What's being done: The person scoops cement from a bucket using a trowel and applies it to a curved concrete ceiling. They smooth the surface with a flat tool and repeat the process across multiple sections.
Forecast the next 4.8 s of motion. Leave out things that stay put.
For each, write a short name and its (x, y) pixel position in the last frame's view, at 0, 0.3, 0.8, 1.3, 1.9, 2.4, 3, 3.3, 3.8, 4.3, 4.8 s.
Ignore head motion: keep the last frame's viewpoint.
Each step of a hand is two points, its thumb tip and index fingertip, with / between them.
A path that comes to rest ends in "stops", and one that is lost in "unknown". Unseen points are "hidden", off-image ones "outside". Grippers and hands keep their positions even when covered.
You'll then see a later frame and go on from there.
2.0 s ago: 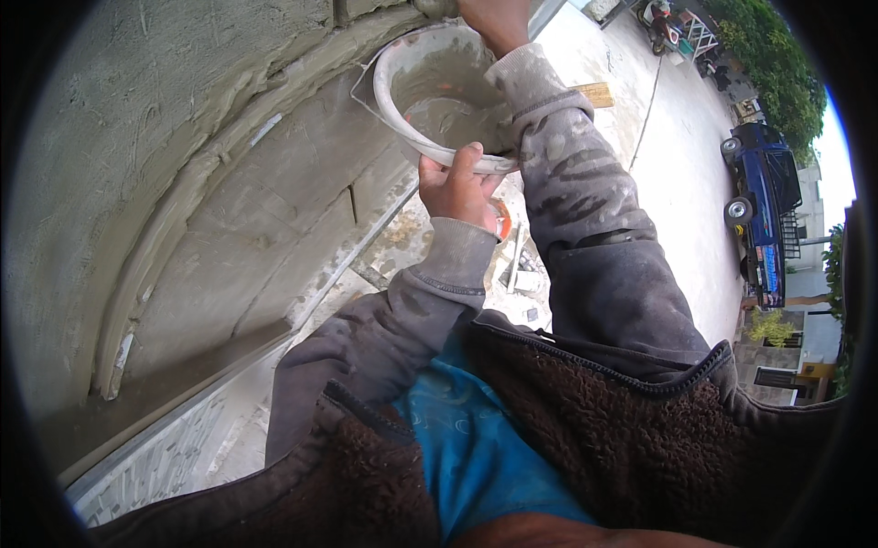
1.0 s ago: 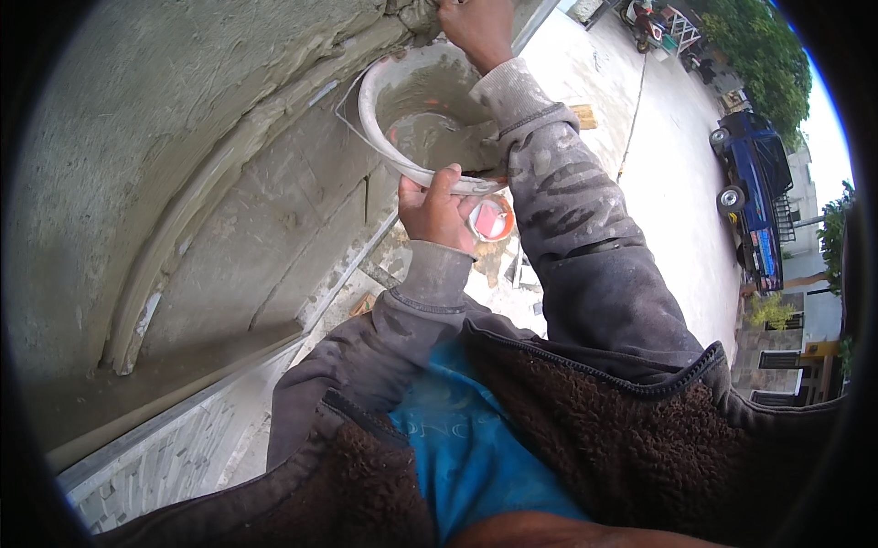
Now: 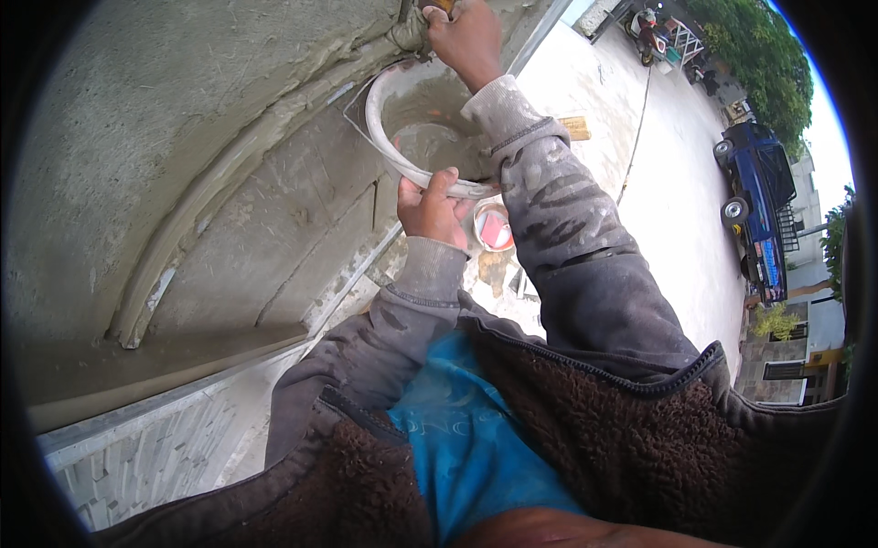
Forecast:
white cement bucket: (436, 127) (434, 127) (436, 129) (433, 130) (432, 129) (425, 141) (407, 164) (388, 182) (363, 205) (345, 232) (330, 262)
flat wooden shaping board: (438, 5) (435, 3) outside outside outside outside (424, 7) (411, 25) (374, 45) (326, 83) (306, 145)
wooden-handled trowel: (483, 151) (478, 152) (473, 155) (469, 154) (467, 155) (470, 165) (455, 181) (442, 201) (419, 226) (398, 252) (380, 275)
left hand: (454, 172)/(430, 162) (450, 174)/(426, 157) (452, 177)/(430, 162) (449, 175)/(429, 160) (450, 175)/(432, 160) (443, 193)/(423, 179) (418, 220)/(400, 205) (391, 247)/(375, 227) (361, 270)/(347, 245) (328, 293)/(319, 270) (304, 316)/(294, 298)
right hand: (435, 9)/outside (430, 9)/outside (425, 16)/(441, 4) (422, 17)/(441, 9) (422, 19)/(438, 8) (425, 21)/(442, 16) (420, 16)/outside (404, 23)/(429, 1) (360, 40)/(386, 20) (303, 68)/(322, 39) (259, 135)/(271, 94)

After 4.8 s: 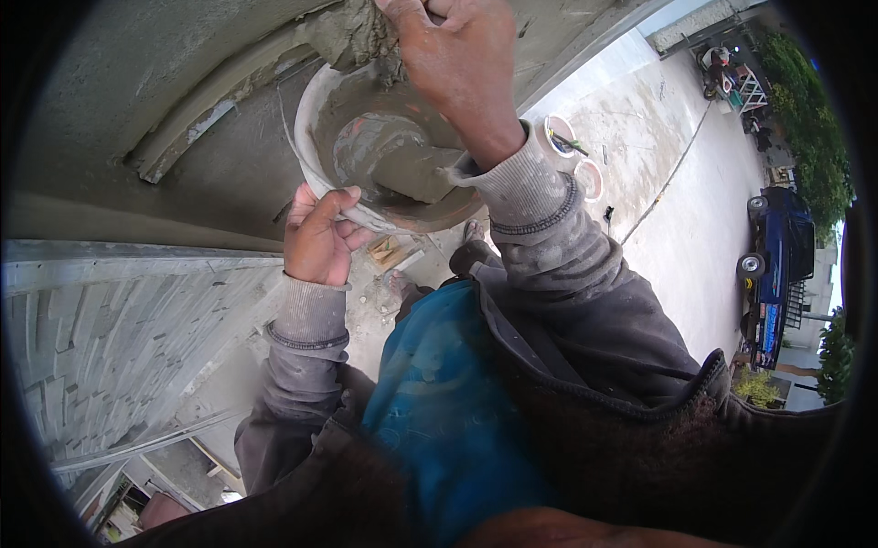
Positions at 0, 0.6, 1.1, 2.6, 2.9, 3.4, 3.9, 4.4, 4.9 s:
white cement bucket: (390, 148) (404, 130) (388, 133) (432, 148) (381, 161) (334, 215) (319, 222) (314, 230) (329, 212)
flat wooden shaping board: (431, 11) (492, 46) (530, 126) (500, 9) (462, 23) (173, 103) (150, 136) (126, 147) hidden
wooden-handled trowel: (436, 173) (455, 165) (449, 159) (480, 147) (436, 157) (381, 212) (366, 221) (352, 226) (359, 214)
left hand: (347, 194)/(340, 176) (355, 179)/(346, 154) (362, 208)/(345, 180) (423, 216)/(396, 194) (378, 232)/(356, 212) (325, 280)/(311, 257) (314, 280)/(303, 255) (316, 275)/(307, 251) (332, 250)/(321, 231)
right hand: outside (448, 99)/(447, 83) (480, 137)/(462, 120) (507, 82)/(499, 74) (458, 97)/(455, 80) (156, 104)/(184, 81) (133, 142)/(138, 114) (120, 150)/(120, 94) (138, 113)/(148, 81)

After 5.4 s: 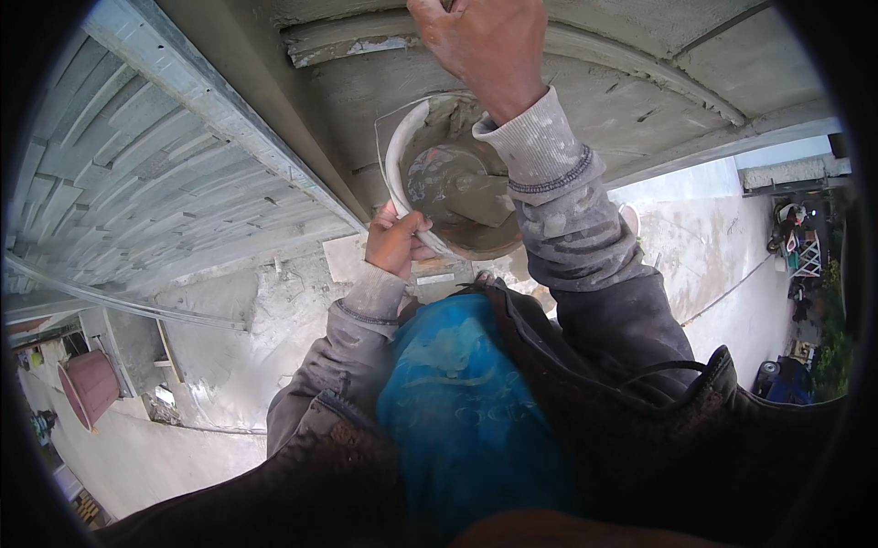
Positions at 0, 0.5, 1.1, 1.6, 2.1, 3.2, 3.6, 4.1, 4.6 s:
white cement bucket: (457, 175) (498, 178) (517, 172) (531, 167) (548, 166) (572, 174) (559, 198) (523, 213) (509, 260)
flat wooden shaping board: hidden hidden (558, 4) (596, 2) (621, 15) (764, 153) (683, 221) (592, 183) (566, 263)
wooden-handled trowel: (494, 203) (535, 203) (553, 195) (559, 196) (578, 194) (601, 212) (575, 235) (546, 247) (526, 276)
left hand: (423, 221)/(422, 197) (463, 216)/(461, 196) (487, 208)/(484, 185) (497, 206)/(493, 183) (517, 199)/(512, 177) (546, 200)/(541, 181) (530, 228)/(531, 206) (509, 243)/(503, 230) (492, 287)/(482, 279)
right hand: outside outside outside (575, 1)/(591, 5) (607, 14)/(621, 16) (714, 136)/(715, 136) (615, 193)/(621, 187) (557, 209)/(559, 204) (552, 273)/(557, 273)

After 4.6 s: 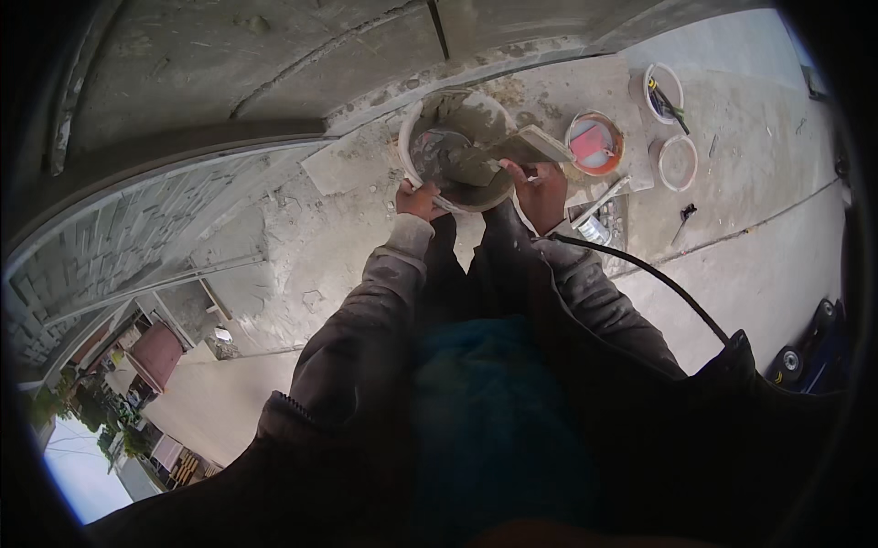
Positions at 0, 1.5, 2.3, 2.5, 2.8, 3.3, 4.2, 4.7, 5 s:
white cement bucket: (458, 148) (516, 132) stops
flat wooden shaping board: (528, 149) (495, 149) (496, 154) (495, 156) (490, 155) (500, 151) (500, 136) (490, 139) (492, 140)
wooden-handled trowel: (487, 167) (528, 155) (519, 146) (518, 147) (531, 149) (540, 146) (543, 162) (521, 183) (524, 164)
left hand: (434, 188)/(426, 177) (491, 155)/(490, 155) (496, 159)/(496, 159) (496, 157)/(496, 157) (489, 160)/(484, 159) (492, 164)/(481, 149) (494, 148)/(485, 135) (485, 153)/(476, 140) (489, 153)/(480, 139)
right hand: (502, 167)/(515, 165) (527, 166)/(540, 158) (523, 168)/(529, 166) (523, 169)/(528, 170) (535, 173)/(537, 175) (532, 180)/(544, 167) (536, 194)/(541, 186) (534, 197)/(527, 204) (520, 193)/(529, 181)

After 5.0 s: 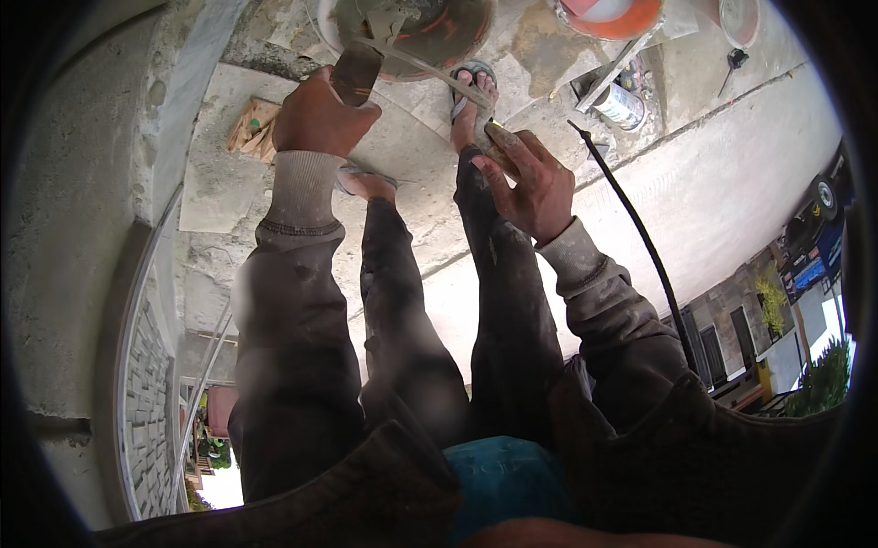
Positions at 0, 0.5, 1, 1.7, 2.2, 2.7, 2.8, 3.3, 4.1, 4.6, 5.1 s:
flat wooden shaping board: (362, 66) (362, 70) (372, 67) (348, 103) (352, 135) (246, 285) (220, 365) (186, 467) (188, 497) (197, 505) outside
wooden-handled trowel: (460, 89) (431, 69) (443, 41) (451, 33) (452, 32) (538, 89) (546, 122) hidden hidden hidden hidden
left hand: (369, 105)/(339, 76) (369, 116)/(338, 89) (380, 125)/(337, 86) (312, 140)/(364, 130) (320, 192)/(349, 176) (255, 336)/(276, 320) (229, 389)/(246, 364) (205, 474)/(209, 460) (222, 504)/(221, 488) (231, 511)/(229, 501) outside
right hand: (480, 167)/(489, 130) (451, 124)/(456, 100) (445, 82)/(460, 65) (447, 71)/(465, 59) (476, 110)/(479, 85) (534, 228)/(574, 179) (545, 261)/(592, 192) unknown

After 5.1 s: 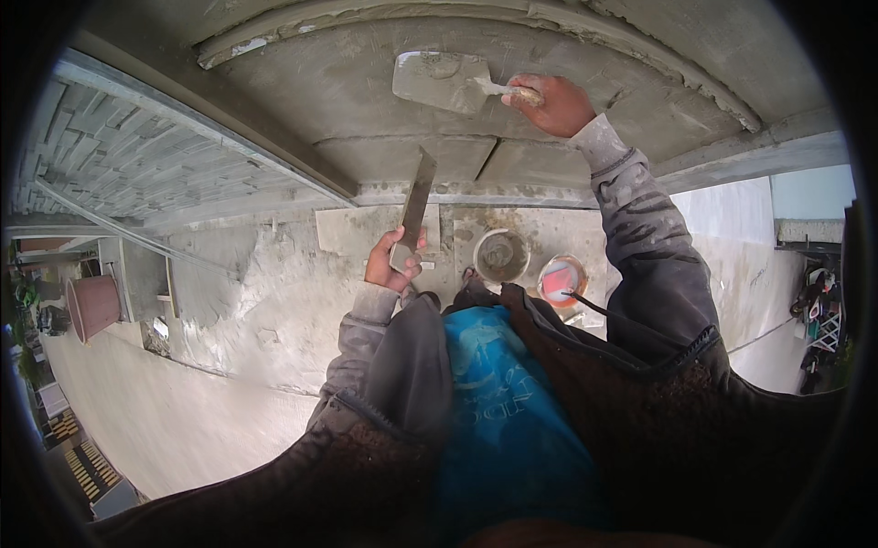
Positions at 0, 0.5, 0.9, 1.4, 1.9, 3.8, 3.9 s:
flat wooden shaping board: (414, 210) (424, 220) (442, 198) (402, 193) (437, 192) (422, 201) (420, 201)
wooden-handled trowel: (469, 85) (544, 236) (584, 143) (624, 116) (647, 115) (683, 131) (682, 131)
left hand: (397, 227)/(417, 229) (406, 232)/(423, 238) (419, 205)/(437, 214) (376, 198)/(397, 208) (413, 195)/(428, 207) (394, 203)/(410, 217) (395, 203)/(411, 216)
right hand: (507, 101)/(510, 87) (551, 261)/(557, 247) (562, 146)/(560, 146) (603, 111)/(600, 109) (627, 117)/(619, 115) (663, 131)/(665, 136) (662, 131)/(664, 136)

